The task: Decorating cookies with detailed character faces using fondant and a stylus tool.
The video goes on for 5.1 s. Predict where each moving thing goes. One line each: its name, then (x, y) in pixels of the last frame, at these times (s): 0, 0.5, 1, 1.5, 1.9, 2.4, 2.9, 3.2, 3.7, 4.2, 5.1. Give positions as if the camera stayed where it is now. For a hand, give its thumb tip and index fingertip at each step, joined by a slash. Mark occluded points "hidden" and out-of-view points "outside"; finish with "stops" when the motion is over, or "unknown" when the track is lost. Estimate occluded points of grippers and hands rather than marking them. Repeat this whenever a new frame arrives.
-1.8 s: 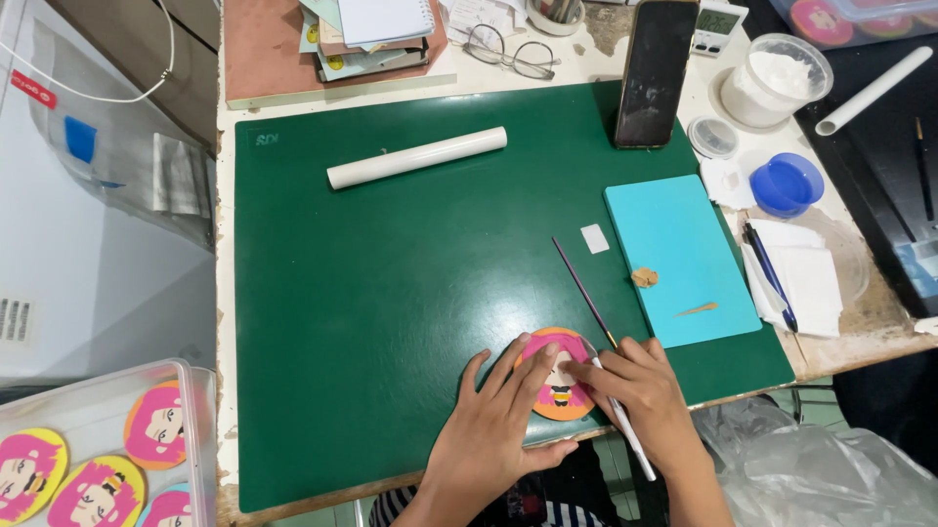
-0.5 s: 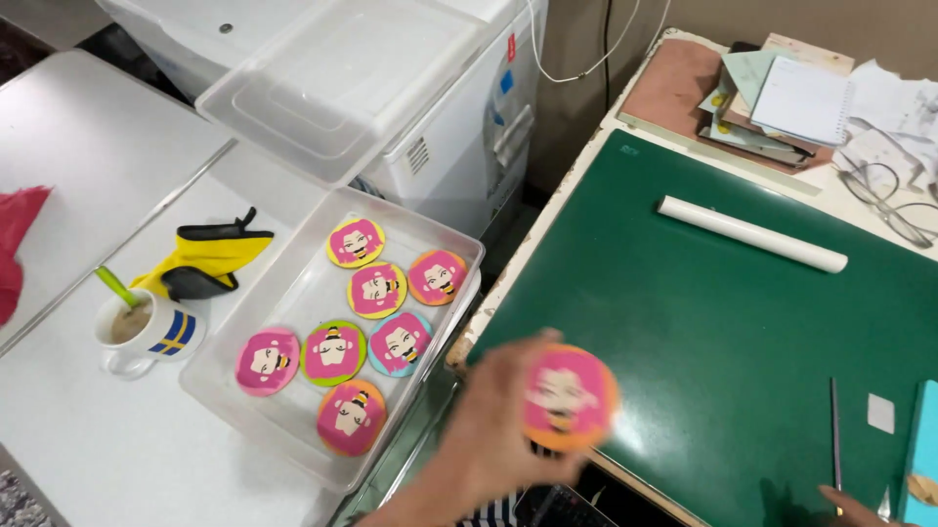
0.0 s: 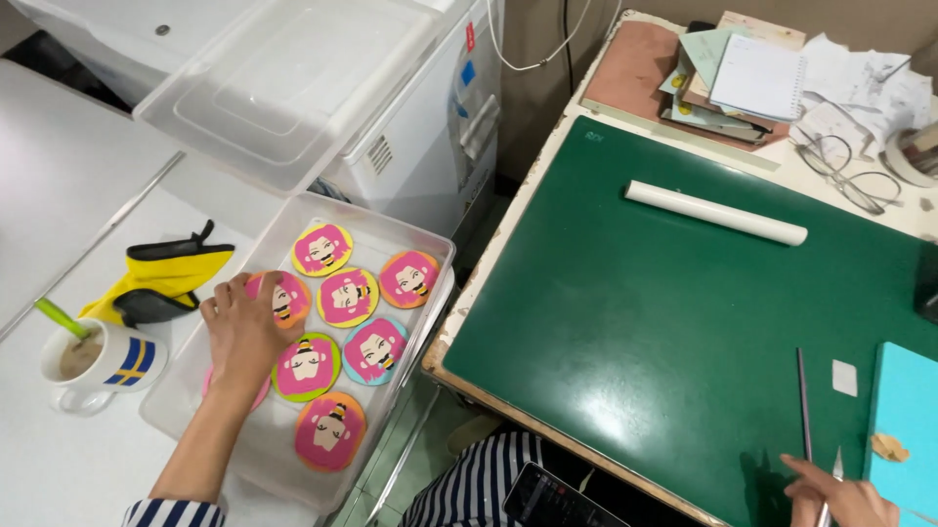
green-rimmed face cookie: (306, 366) (306, 366) (529, 387) (817, 415) (847, 407) (840, 388) (840, 390) (833, 389) (825, 385) (808, 373) (793, 367)
thin purple paintbrush: (805, 407) (805, 407) (805, 407) (805, 407) (805, 407) (805, 407) (862, 401) outside outside outside (845, 384)
silver craft knife stylus: (831, 489) (875, 513) outside outside outside outside (831, 458) outside outside outside (795, 435)
left hand: (300, 319)/(274, 282) (333, 364)/(279, 320) unknown
right hand: (801, 472)/(777, 455) (827, 488)/(823, 459) outside (931, 508)/outside (905, 524)/outside (907, 502)/(910, 491) (855, 450)/(864, 459) outside outside outside (774, 380)/(772, 397)

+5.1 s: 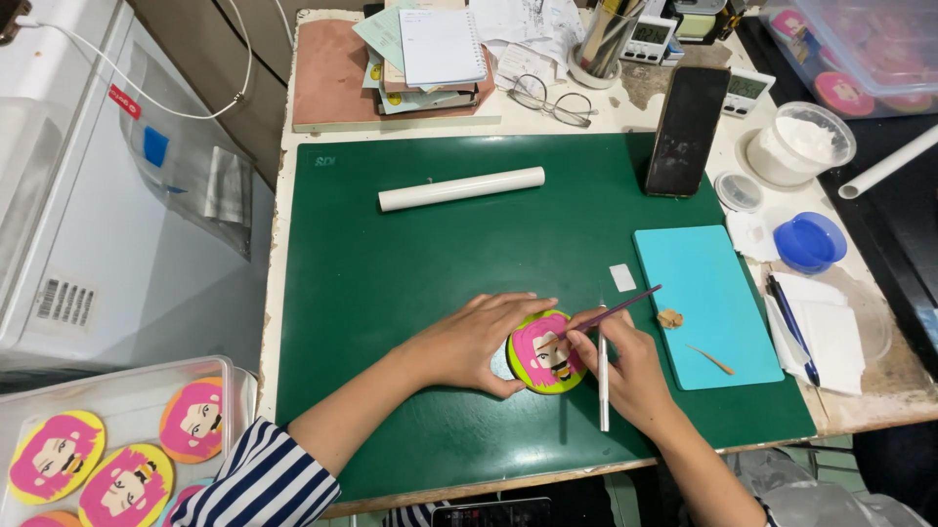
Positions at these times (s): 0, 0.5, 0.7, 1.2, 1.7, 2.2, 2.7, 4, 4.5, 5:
thin purple paintbrush: (608, 312) (606, 313) (616, 309) (613, 306) (623, 297) (614, 333) stops
silver craft knife stylus: (602, 369) (601, 370) (613, 363) (609, 360) (653, 362) (706, 430) (710, 408) (719, 410) (721, 435) (709, 388)
right hand: (567, 330)/(574, 344) (569, 330)/(577, 344) (582, 320)/(587, 332) (583, 319)/(583, 325) (635, 334)/(646, 341) (690, 383)/(698, 392) (690, 365)/(688, 357) (697, 372)/(705, 377) (703, 379)/(700, 374) (684, 352)/(685, 348)

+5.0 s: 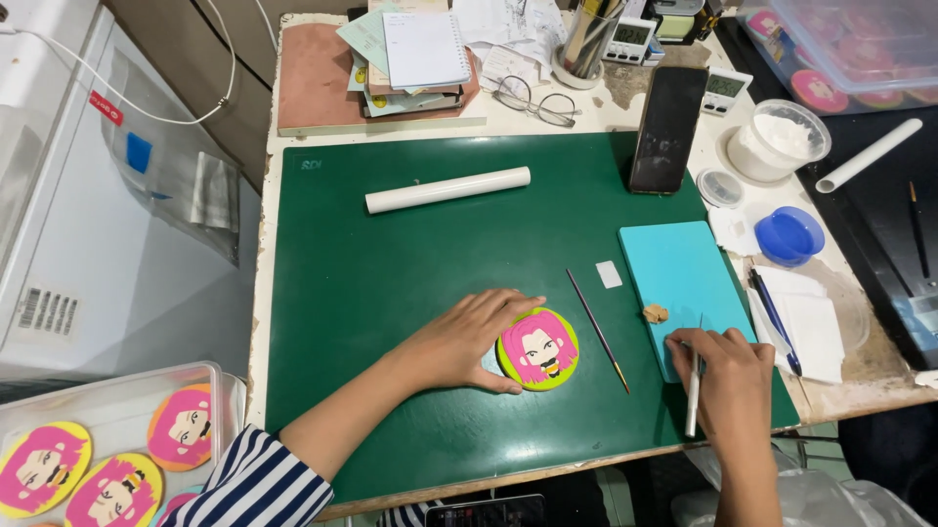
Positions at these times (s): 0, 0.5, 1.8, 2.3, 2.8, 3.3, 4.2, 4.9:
silver craft knife stylus: (695, 381) (608, 371) (587, 380) (589, 381) (585, 385) (593, 344) (734, 427) (720, 426)
thin tan fondant strip: (686, 344) (700, 354) (700, 354) (700, 354) (700, 354) (700, 354) (703, 357) (703, 368)
left hand: (519, 399)/(541, 303) (504, 375)/(532, 314) (508, 356)/(515, 349) (510, 356)/(518, 347) (511, 356)/(525, 345) (523, 316)/(498, 235) (483, 293)/(481, 250) (482, 295)/(481, 249)
right hand: (670, 346)/(671, 342) (562, 332)/(561, 334) (549, 341)/(540, 346) (550, 342)/(544, 349) (552, 342)/(555, 354) (560, 308)/(580, 254) (726, 368)/(724, 371) (698, 375)/(698, 397)

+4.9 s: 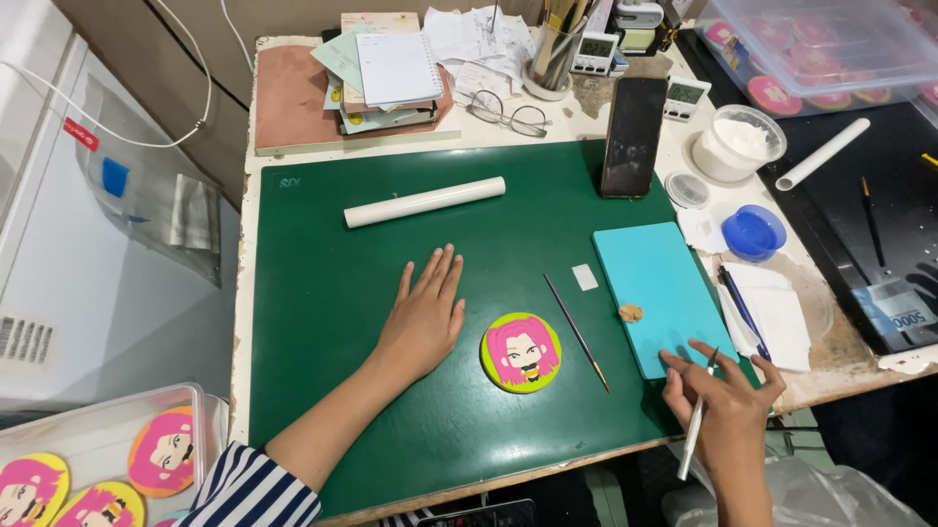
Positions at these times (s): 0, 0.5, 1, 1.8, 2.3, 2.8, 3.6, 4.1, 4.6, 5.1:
silver craft knife stylus: (696, 417) (676, 420) (659, 379) (558, 299) (695, 408) (690, 411) (712, 379) (698, 385) (684, 406) (685, 363)
thin tan fondant strip: (677, 362) (680, 349) (679, 346) (677, 339) (681, 333) (668, 348) (671, 319) stops
left hand: (463, 302)/(460, 258) (464, 301)/(461, 259) (469, 297)/(456, 245) (439, 276)/(451, 227) (449, 289)/(456, 255) stops
right hand: (674, 369)/(674, 390) (654, 388)/(659, 354) (624, 338)/(646, 287) (531, 273)/(561, 211) (658, 377)/(672, 351) (653, 370)/(674, 389) (690, 339)/(686, 340) (668, 353)/(677, 354) (666, 371)/(671, 375) (675, 352)/(678, 354)

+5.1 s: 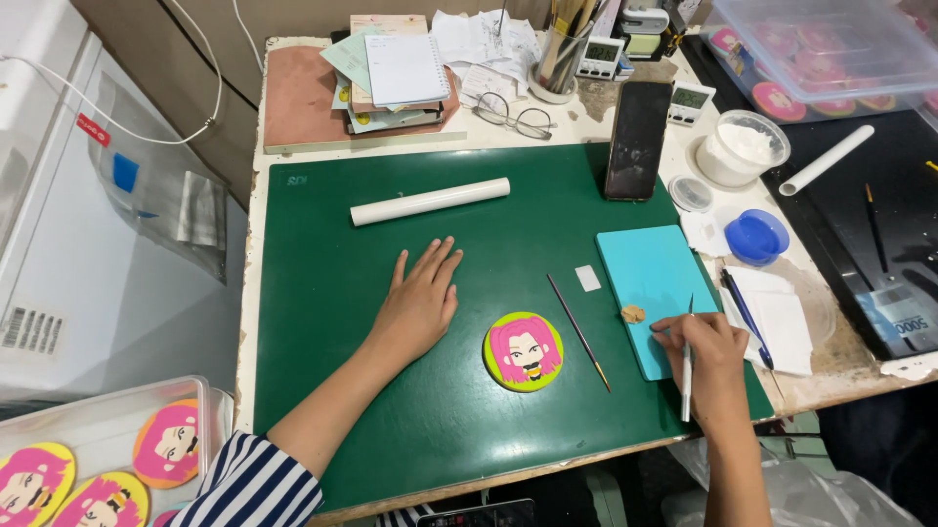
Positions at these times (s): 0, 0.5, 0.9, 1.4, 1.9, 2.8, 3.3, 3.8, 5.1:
green-rimmed face cookie: (523, 351) (523, 351) (523, 351) (523, 351) (523, 351) (523, 351) (521, 351) (463, 365) outside
silver craft knife stylus: (687, 363) (596, 372) (575, 362) (585, 370) (584, 374) (581, 378) (573, 389) (597, 374) (600, 362)
left hand: (453, 288)/(460, 253) (452, 287)/(462, 256) (457, 292)/(473, 256) (511, 352)/(524, 339) (513, 356)/(523, 345) (513, 357)/(522, 345) (517, 400)/(528, 313) (461, 420)/(463, 332) outside
right hand: (677, 352)/(680, 354) (557, 341)/(579, 352) (539, 345)/(558, 358) (554, 346)/(567, 358) (551, 346)/(566, 362) (553, 348)/(567, 366) (545, 352)/(556, 374) (581, 351)/(584, 367) (574, 338)/(582, 365)

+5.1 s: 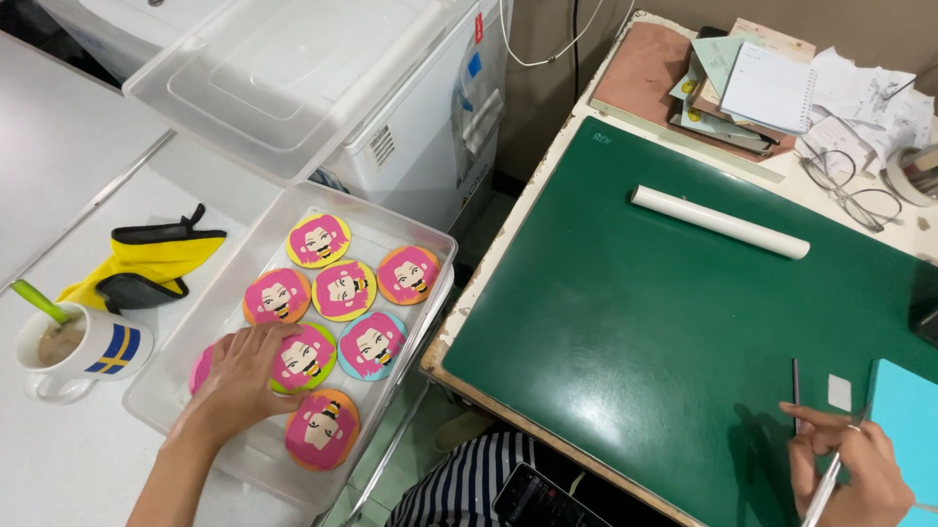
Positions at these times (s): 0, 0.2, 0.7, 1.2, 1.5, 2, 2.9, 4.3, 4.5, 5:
pink-rimmed face cookie: (213, 370) (213, 370) (231, 368) (236, 336) (571, 323) (780, 440) (798, 425) (791, 425) stops
silver craft knife stylus: (828, 476) (828, 476) (829, 470) outside outside outside outside outside outside outside
thin tan fondant strip: (932, 501) (932, 501) (932, 501) (932, 501) (932, 501) outside (924, 514) (933, 500) (923, 515) (913, 521)
left hand: (314, 401)/(301, 333) (312, 395)/(304, 328) (251, 409)/(227, 335) (241, 316)/(247, 311) (497, 372)/(589, 313) (703, 463)/(808, 437) (734, 460)/(817, 377) (728, 457)/(815, 393) stops
right hand: (808, 435)/(803, 464) (808, 435)/(807, 464) (807, 424)/(804, 457) outside outside (909, 524)/outside (913, 516)/(902, 526) (883, 513)/outside (897, 523)/outside (901, 520)/(882, 519)

